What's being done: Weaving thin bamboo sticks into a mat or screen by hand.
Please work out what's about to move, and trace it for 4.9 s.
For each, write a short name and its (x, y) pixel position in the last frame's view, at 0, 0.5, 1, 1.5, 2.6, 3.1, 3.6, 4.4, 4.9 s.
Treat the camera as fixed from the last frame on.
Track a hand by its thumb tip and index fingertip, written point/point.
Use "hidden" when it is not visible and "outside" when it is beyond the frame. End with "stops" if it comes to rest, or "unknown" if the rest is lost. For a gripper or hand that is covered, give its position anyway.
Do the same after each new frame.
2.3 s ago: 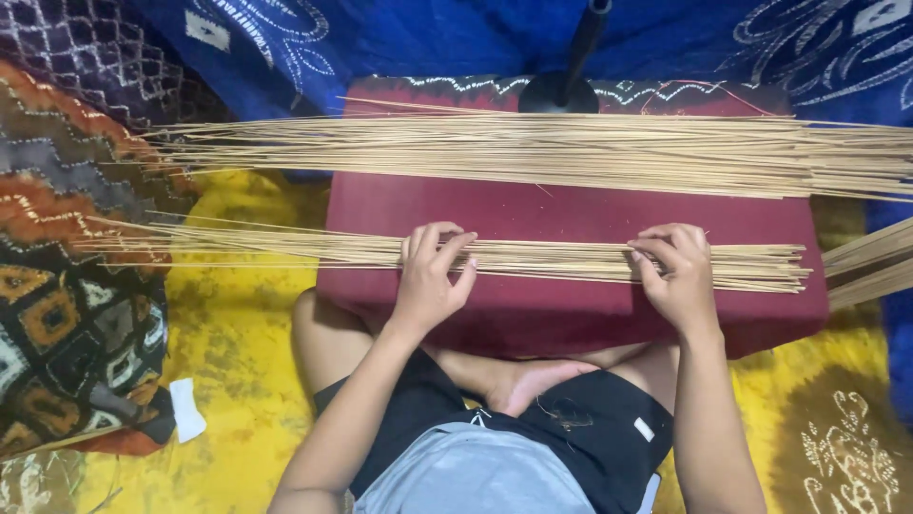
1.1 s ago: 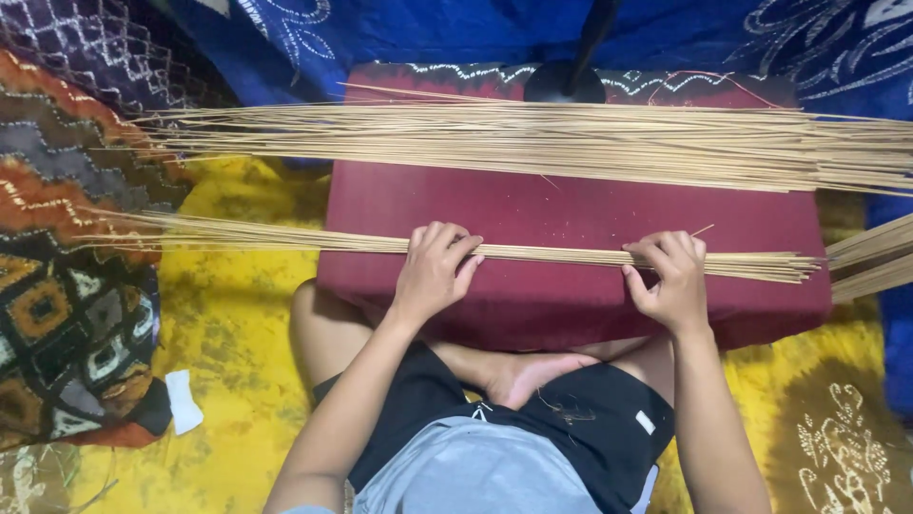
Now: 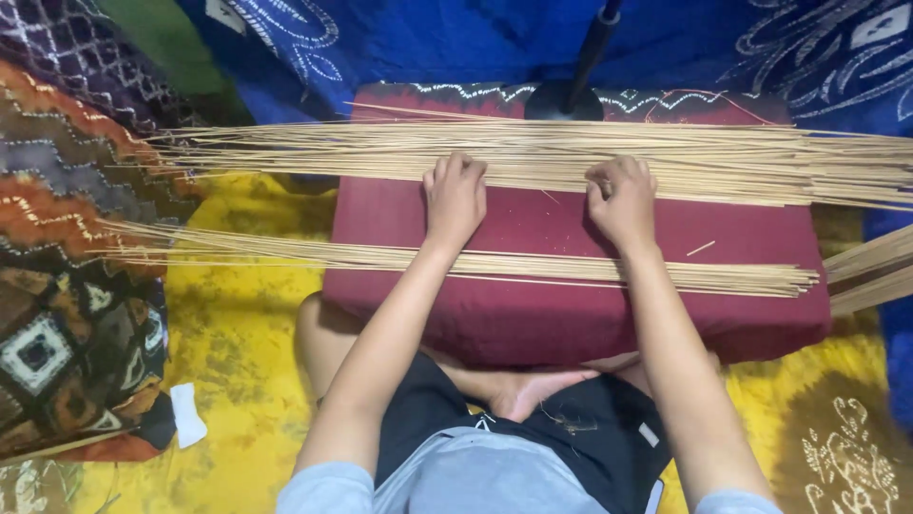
left hand: (480, 183)/(484, 171) (475, 181)/(480, 177) (462, 176)/(466, 170) (459, 156)/(460, 136) (492, 225)/(499, 224) (497, 227)/(501, 224) (498, 229)/(501, 223) (504, 233)/(503, 231) (500, 231)/(504, 234)
right hand: (591, 187)/(590, 177) (595, 184)/(593, 179) (600, 181)/(596, 176) (619, 157)/(612, 150) (585, 220)/(566, 224) (575, 224)/(562, 226) stops

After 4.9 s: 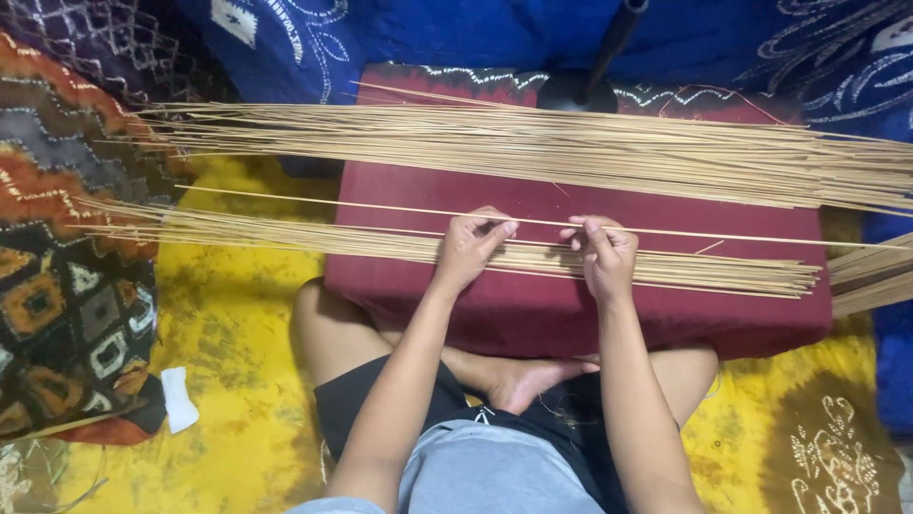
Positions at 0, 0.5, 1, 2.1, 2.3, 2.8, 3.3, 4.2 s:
single thin bamboo stick: (536, 221) (533, 223) (528, 225) (491, 218) (490, 216) (500, 221) stops
left hand: (515, 225)/(519, 229) (515, 226)/(519, 225) (517, 226)/(518, 227) (493, 208)/(499, 206) (494, 208)/(501, 206) (501, 212)/(508, 212) (505, 215)/(511, 213) (507, 218)/(513, 216)
right hand: (589, 223)/(578, 224) (573, 228)/(559, 224) (566, 229)/(553, 229) (596, 224)/(584, 217) (599, 228)/(587, 216) (596, 225)/(588, 218) stops

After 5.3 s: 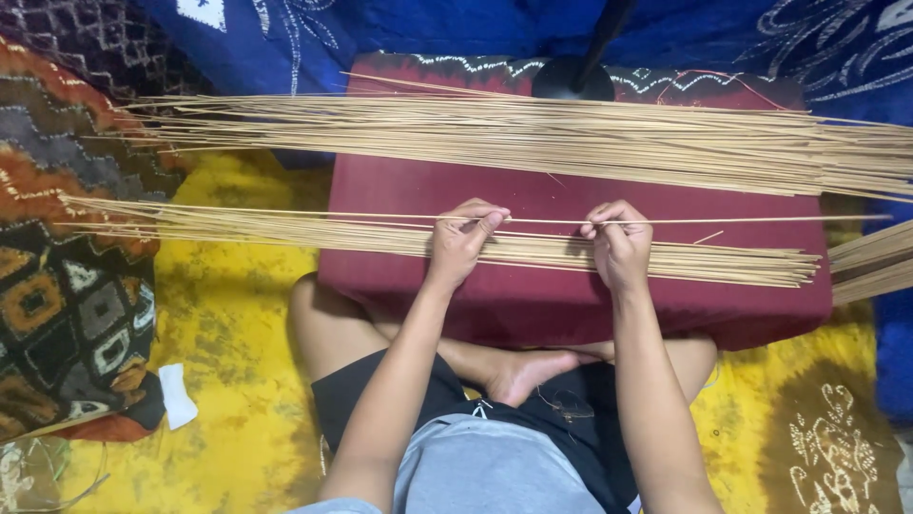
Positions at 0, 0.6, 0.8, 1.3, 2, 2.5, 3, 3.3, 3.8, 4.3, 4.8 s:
single thin bamboo stick: (502, 220) (500, 219) (496, 216) (486, 210) (484, 209) (492, 208) stops
left hand: (504, 215)/(510, 214) (504, 214)/(511, 213) (500, 212)/(508, 211) (486, 200)/(495, 197) (571, 221)/(571, 216) (578, 221)/(576, 220) (571, 227)/(572, 222) stops
right hand: (597, 221)/(594, 221) (594, 225)/(593, 222) (597, 226)/(591, 216) (627, 206)/(610, 204) (606, 213)/(590, 211) (604, 215)/(587, 212) (600, 218)/(583, 216) (599, 218)/(582, 217) (606, 216)/(590, 214) (601, 219)/(584, 217) (597, 221)/(581, 221)

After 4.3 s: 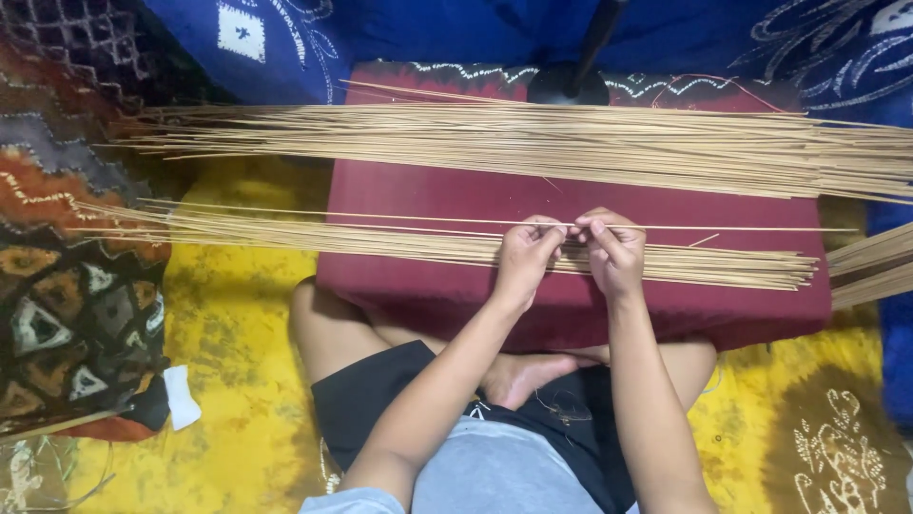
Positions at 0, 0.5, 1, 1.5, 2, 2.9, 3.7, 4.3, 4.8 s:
left hand: (564, 233)/(568, 229) (561, 232)/(563, 227) (563, 230)/(564, 225) (561, 231)/(562, 225) (550, 222)/(560, 235) (565, 233)/(564, 233) (561, 235)/(563, 234) (554, 235)/(564, 234) (545, 227)/(553, 217)

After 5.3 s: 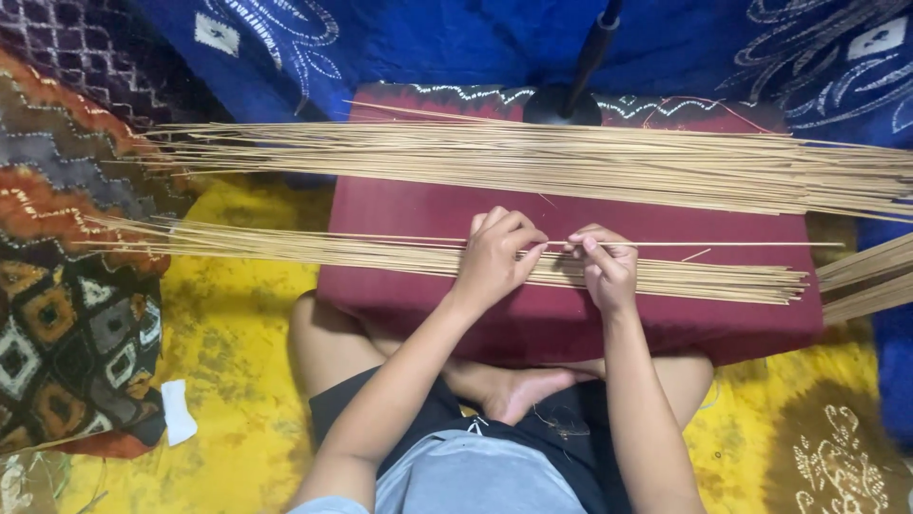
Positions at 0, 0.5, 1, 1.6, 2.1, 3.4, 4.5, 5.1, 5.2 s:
single thin bamboo stick: (491, 240) (490, 241) (464, 234) (464, 220) (463, 230) (466, 234) (476, 244) stops
left hand: (541, 250)/(544, 243) (481, 228)/(478, 241) (449, 251)/(464, 249) (486, 230)/(499, 228) (489, 232)/(496, 228) (496, 237)/(503, 232) (497, 237)/(509, 243) (488, 234)/(506, 246) (485, 231)/(506, 240)

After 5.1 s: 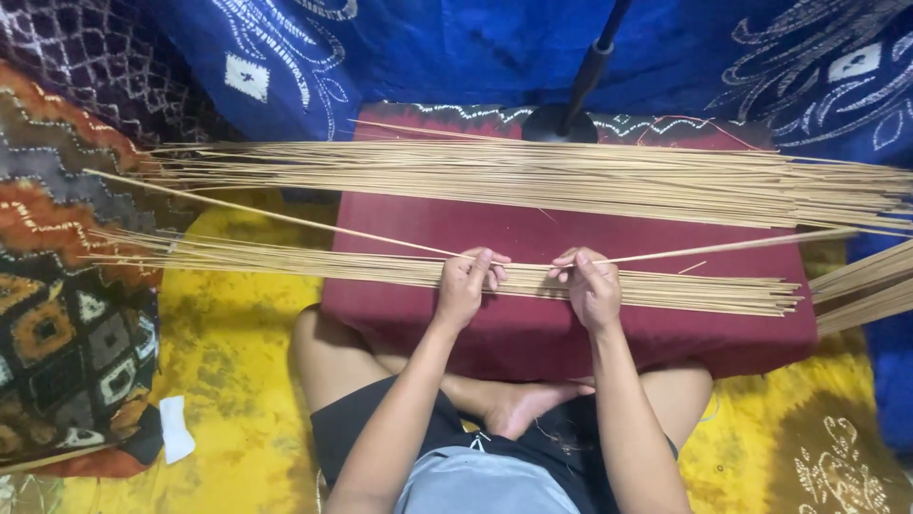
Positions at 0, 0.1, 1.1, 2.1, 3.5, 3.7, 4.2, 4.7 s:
right hand: (581, 254)/(557, 262) (581, 254)/(556, 258) (575, 254)/(559, 250) (577, 256)/(561, 258) (568, 263)/(562, 250) (565, 263)/(562, 250) (574, 254)/(557, 252) (577, 255)/(558, 258)

